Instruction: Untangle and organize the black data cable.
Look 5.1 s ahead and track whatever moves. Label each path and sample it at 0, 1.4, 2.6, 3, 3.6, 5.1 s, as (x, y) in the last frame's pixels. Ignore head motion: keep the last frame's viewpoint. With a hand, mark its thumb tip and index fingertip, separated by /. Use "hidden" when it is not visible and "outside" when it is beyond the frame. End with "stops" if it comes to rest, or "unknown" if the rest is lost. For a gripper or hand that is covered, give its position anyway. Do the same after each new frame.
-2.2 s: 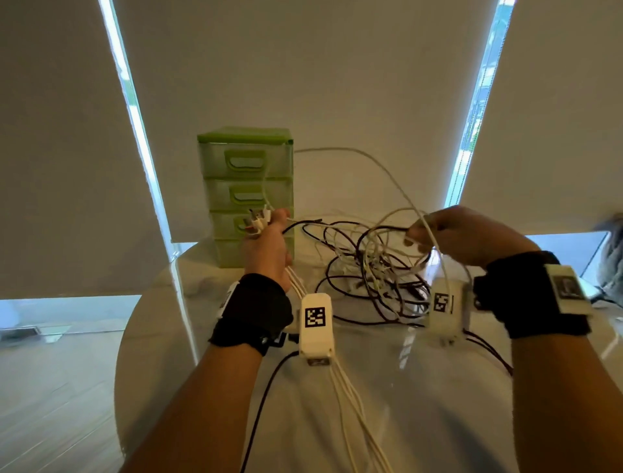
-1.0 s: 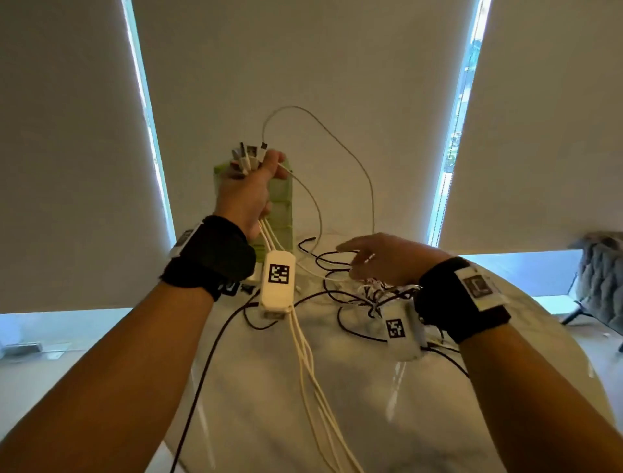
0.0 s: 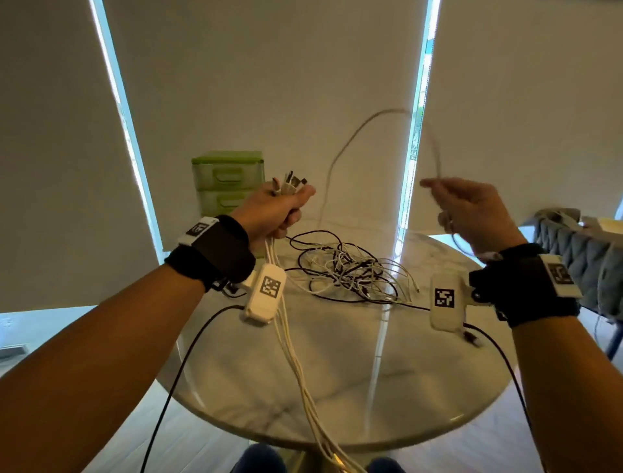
bundle of white cables: (271, 249) (317, 294) (490, 380) (521, 398) (532, 401) (492, 352)
white cable: (394, 112) (400, 249) hidden hidden hidden hidden
left hand: (308, 188)/(312, 199) (372, 257)/(382, 272) (548, 294)/(543, 341) (592, 314)/(579, 353) (571, 311)/(546, 353) (506, 288)/(521, 302)
right hand: (430, 184)/(417, 177) (404, 204)/(397, 233) outside/(522, 451) (482, 467)/(470, 449) (512, 434)/(517, 459) (497, 268)/(483, 261)

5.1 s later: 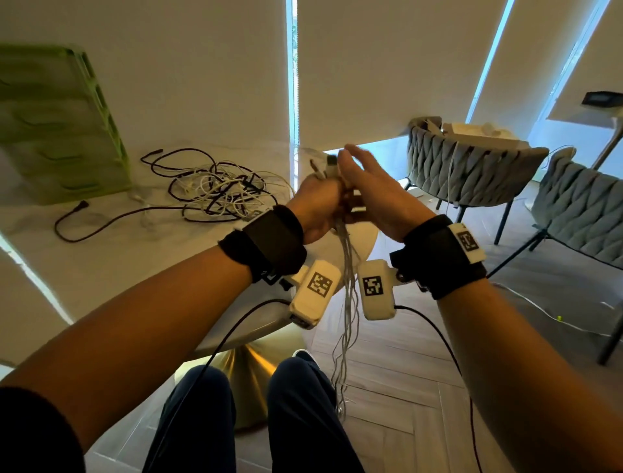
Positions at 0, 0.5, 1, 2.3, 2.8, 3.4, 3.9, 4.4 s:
bundle of white cables: (343, 234) (259, 190) (194, 190) (158, 217) (157, 217) (157, 214) (145, 206) (138, 211)
white cable: hidden hidden hidden hidden hidden (147, 173) (133, 169) (162, 176)
left hand: (351, 174)/(362, 184) (228, 124)/(227, 137) (142, 128)/(139, 143) (111, 156)/(114, 170) (110, 159)/(130, 165) (135, 161)/(149, 160) (124, 152)/(140, 162) (97, 139)/(107, 175)
right hand: (338, 153)/(334, 152) (276, 199)/(278, 225) (230, 204)/(243, 224) (194, 163)/(190, 175) (178, 216)/(185, 220) (141, 176)/(142, 180) (114, 143)/(100, 143) (109, 140)/(89, 135)

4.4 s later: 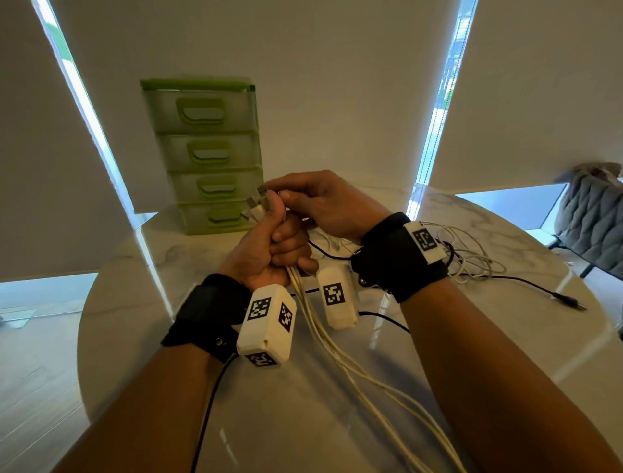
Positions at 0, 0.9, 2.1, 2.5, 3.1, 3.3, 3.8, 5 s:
bundle of white cables: (297, 283) (265, 256) (285, 256) (291, 273) (279, 266) (260, 257) (258, 252) (276, 273)
white cable: (331, 242) (321, 179) (270, 178) (270, 157) (223, 173) (252, 185) (250, 177) (276, 29)
left hand: (272, 191)/(277, 239) (237, 185)/(249, 178) (240, 165)/(267, 146) (298, 191)/(307, 180) (258, 180)/(276, 184) (223, 177)/(238, 179) (213, 168)/(233, 172) (282, 187)/(295, 194)
right hand: (283, 192)/(261, 183) (354, 180)/(353, 183) (310, 204)/(295, 180) (303, 179)/(300, 185) (351, 190)/(345, 192) (411, 162)/(403, 164) (302, 212)/(297, 208) (328, 151)/(315, 152)

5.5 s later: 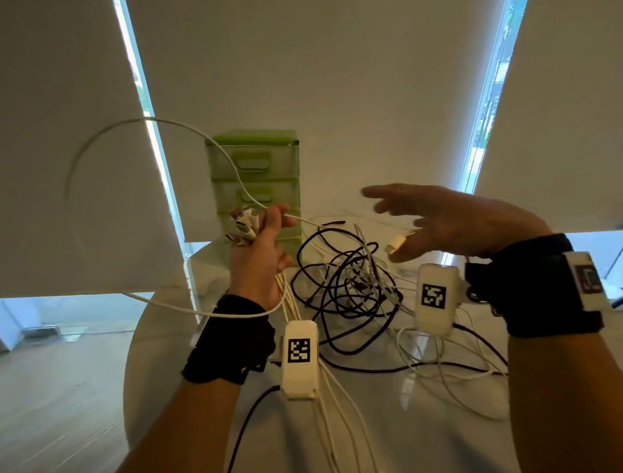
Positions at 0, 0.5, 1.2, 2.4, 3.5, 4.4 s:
bundle of white cables: (288, 297) (304, 276) (313, 289) (306, 289) (378, 361) outside
white cable: (165, 121) (180, 107) (191, 219) (232, 214) outside hidden
left hand: (273, 209)/(286, 211) (282, 190)/(296, 193) (320, 215)/(324, 205) (302, 201)/(319, 206) (422, 202)/(459, 245) outside
right hand: (381, 263)/(356, 191) (375, 232)/(375, 238) (351, 216)/(353, 234) (340, 221)/(334, 207) outside outside

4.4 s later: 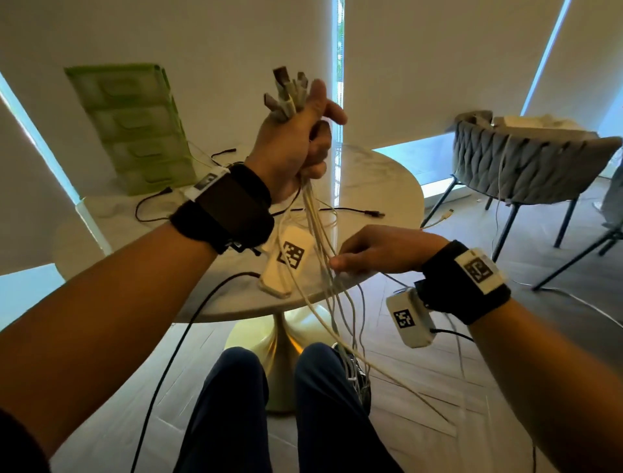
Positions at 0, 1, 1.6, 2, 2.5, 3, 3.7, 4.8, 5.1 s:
bundle of white cables: (311, 207) (395, 237) (391, 248) (372, 240) (337, 246) (289, 222) (228, 218) (203, 239) (205, 233)
left hand: (319, 87)/(341, 124) (405, 134)/(400, 191) (403, 162)/(394, 206) (383, 153)/(371, 190) (343, 184)/(348, 195) (267, 135)/(274, 160) (208, 148)/(202, 178) (195, 175)/(206, 181) (200, 170)/(200, 182)
right hand: (328, 261)/(341, 278) (384, 294)/(395, 319) (396, 301)/(402, 312) (395, 244)/(401, 252) (300, 149)/(302, 177) (270, 173)/(264, 200) (241, 242)/(256, 262) (213, 224)/(219, 220) (214, 218)/(218, 215)

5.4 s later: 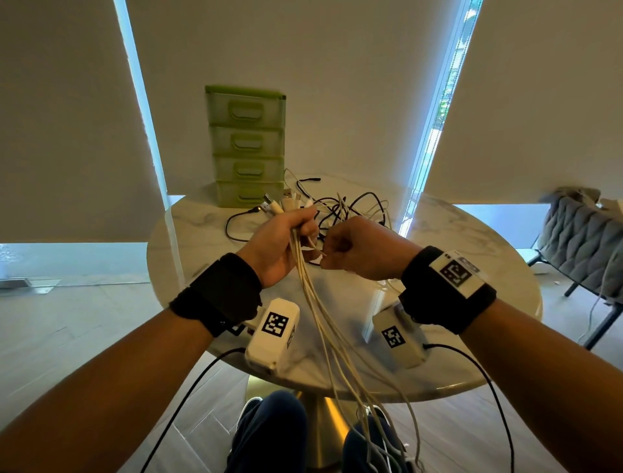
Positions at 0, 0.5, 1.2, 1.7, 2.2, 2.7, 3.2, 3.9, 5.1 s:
bundle of white cables: (304, 275) (297, 235) (305, 252) (306, 263) (283, 225) (286, 246) (282, 242) (290, 226) (300, 235)
tangled black data cable: (346, 213) (346, 213) (346, 213) (346, 213) (328, 234) (334, 236) (335, 245) stops
white cable: (315, 249) (343, 226) (349, 208) (363, 116) (374, 76) (299, 78) (310, 23) (293, 11) (267, 130)
left hand: (314, 206)/(304, 227) (312, 162)/(332, 144) (329, 189)/(345, 197) (333, 198)/(342, 204) (281, 144)/(293, 150) (307, 173)/(319, 171) (298, 172)/(306, 179) (322, 178)/(328, 179) (331, 173)/(352, 172)
right hand: (317, 259)/(329, 260) (374, 213)/(368, 214) (365, 174)/(357, 155) (347, 166)/(336, 179) (363, 238)/(370, 250) (323, 166)/(318, 181) (332, 235)/(329, 235) (338, 162)/(328, 165) (340, 198)/(334, 203)

